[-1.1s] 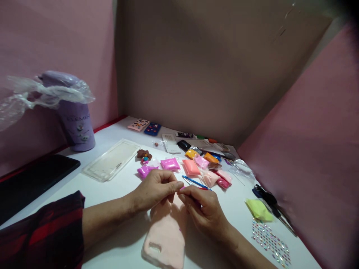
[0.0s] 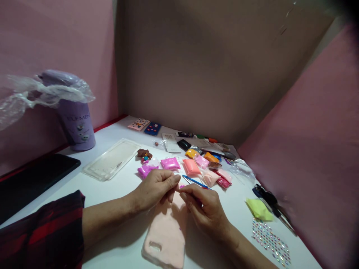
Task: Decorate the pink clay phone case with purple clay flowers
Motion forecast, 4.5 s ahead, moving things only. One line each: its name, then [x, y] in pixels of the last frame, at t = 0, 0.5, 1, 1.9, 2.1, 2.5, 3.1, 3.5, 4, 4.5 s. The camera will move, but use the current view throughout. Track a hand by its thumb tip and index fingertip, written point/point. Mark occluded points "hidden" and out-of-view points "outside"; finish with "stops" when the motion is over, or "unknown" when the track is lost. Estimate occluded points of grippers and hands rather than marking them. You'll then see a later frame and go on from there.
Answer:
small piece of purple clay: [178, 191] [181, 190] [182, 188] [175, 197] [175, 197] [174, 199] [175, 199] [176, 196] [182, 187] [185, 190]
left hand: [182, 176]/[175, 193] [185, 185]/[178, 191] [185, 186]/[177, 192] [182, 176]/[180, 189] [182, 177]/[181, 187] [182, 178]/[181, 187] [183, 178]/[180, 188] [182, 179]/[180, 185] [185, 184]/[179, 195] [191, 194]/[181, 197]
right hand: [184, 196]/[179, 197] [184, 196]/[178, 199] [183, 198]/[177, 200] [182, 202]/[174, 203] [182, 203]/[173, 202] [182, 204]/[174, 204] [182, 205]/[175, 205] [183, 201]/[175, 201] [186, 193]/[185, 190] [188, 196]/[182, 194]

